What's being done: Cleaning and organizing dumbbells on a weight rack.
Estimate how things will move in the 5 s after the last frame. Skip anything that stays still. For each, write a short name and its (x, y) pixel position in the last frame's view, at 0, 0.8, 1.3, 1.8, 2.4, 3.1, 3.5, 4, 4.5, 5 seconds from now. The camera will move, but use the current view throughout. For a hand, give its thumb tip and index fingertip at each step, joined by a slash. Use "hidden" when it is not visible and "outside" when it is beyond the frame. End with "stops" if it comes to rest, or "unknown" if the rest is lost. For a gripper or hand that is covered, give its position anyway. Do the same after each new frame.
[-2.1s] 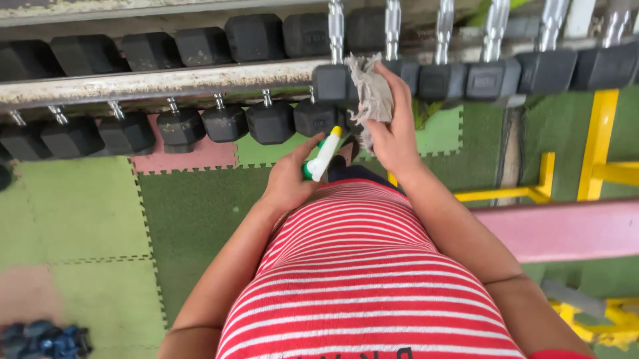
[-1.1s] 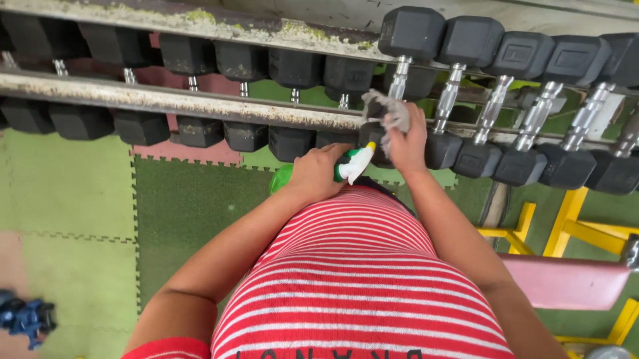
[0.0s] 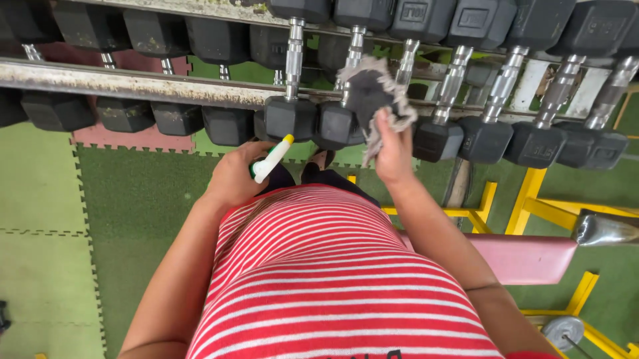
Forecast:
green spray bottle with white head: (266, 163) (209, 98) (184, 104) (187, 106) (179, 106) (162, 46) (176, 69) (200, 62) (240, 75) (228, 79)
grey cleaning rag: (375, 98) (306, 100) (285, 95) (287, 159) (278, 100) (289, 50) (290, 53) (322, 24) outside outside
left hand: (267, 175)/(272, 146) (204, 115)/(226, 84) (180, 118)/(210, 88) (182, 119)/(219, 95) (178, 122)/(211, 96) (185, 64)/(191, 14) (198, 86)/(209, 37) (214, 87)/(215, 32) (254, 102)/(255, 50) (255, 91)/(247, 39)
right hand: (385, 111)/(387, 87) (286, 125)/(309, 88) (265, 115)/(266, 82) (304, 163)/(302, 146) (272, 117)/(302, 99) (264, 79)/(295, 32) (288, 76)/(292, 44) (319, 49)/(320, 12) outside (271, 17)/outside

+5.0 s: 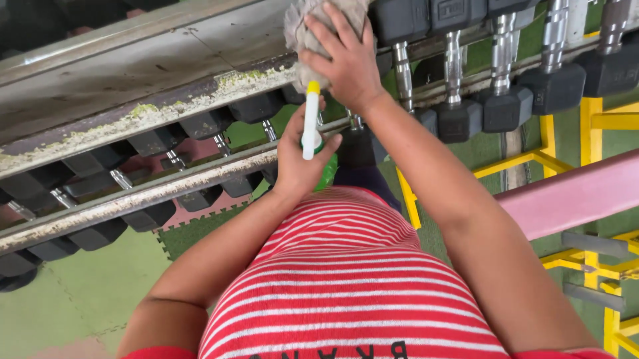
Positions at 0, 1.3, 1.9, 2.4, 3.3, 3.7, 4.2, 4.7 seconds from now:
green spray bottle with white head: (313, 142) (294, 161) (287, 154) (293, 146) (269, 119) (277, 120) (281, 132) (275, 147)
grey cleaning rag: (319, 30) (356, 184) (374, 165) (369, 137) (318, 24) (331, 13) (352, 77) (339, 76)
left hand: (339, 142)/(318, 103) (312, 174)/(309, 132) (305, 167)/(304, 127) (308, 163)/(308, 122) (292, 128)/(289, 83) (299, 131)/(300, 90) (302, 145)/(301, 101) (301, 160)/(300, 117)
right hand: (322, 73)/(307, 59) (352, 187)/(366, 167) (397, 152)/(380, 136) (334, 155)/(343, 120) (313, 34)/(324, 16) (317, 50)/(322, 9) (351, 102)/(371, 65) (329, 97)/(357, 75)

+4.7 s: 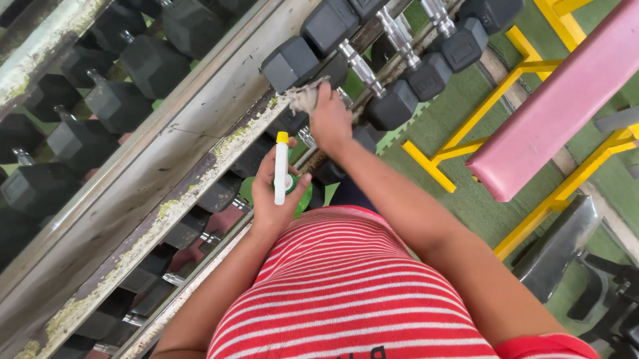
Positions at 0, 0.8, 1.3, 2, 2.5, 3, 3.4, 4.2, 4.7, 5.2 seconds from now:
green spray bottle with white head: (283, 179) (280, 197) (280, 199) (301, 196) (347, 183) (385, 144) (409, 123) (372, 118) (345, 106) (273, 103)
grey cleaning rag: (306, 96) (321, 92) (291, 106) (370, 101) (379, 95) (421, 130) (409, 122) (333, 73) stops
black hex dumbbell with chrome handle: (324, 102) (323, 110) (309, 118) (307, 124) stops
black hex dumbbell with chrome handle: (361, 68) (361, 68) (361, 68) (361, 68) (365, 66) (380, 60) (380, 60) (356, 72) (353, 73) (356, 68)
left hand: (309, 179)/(291, 144) (305, 194)/(285, 160) (304, 196)/(282, 163) (324, 195)/(307, 162) (376, 179)/(361, 138) (407, 137)/(388, 99) (424, 116)/(416, 92) (383, 105)/(362, 76) (360, 87)/(326, 69) (294, 77)/(241, 60)
right hand: (307, 117)/(320, 87) (314, 102)/(318, 85) (299, 119)/(305, 93) (362, 113)/(399, 82) (379, 109)/(385, 80) (421, 150)/(418, 124) (414, 104)/(401, 114) (338, 95)/(352, 42) (340, 78)/(346, 53) (346, 85)/(352, 52)

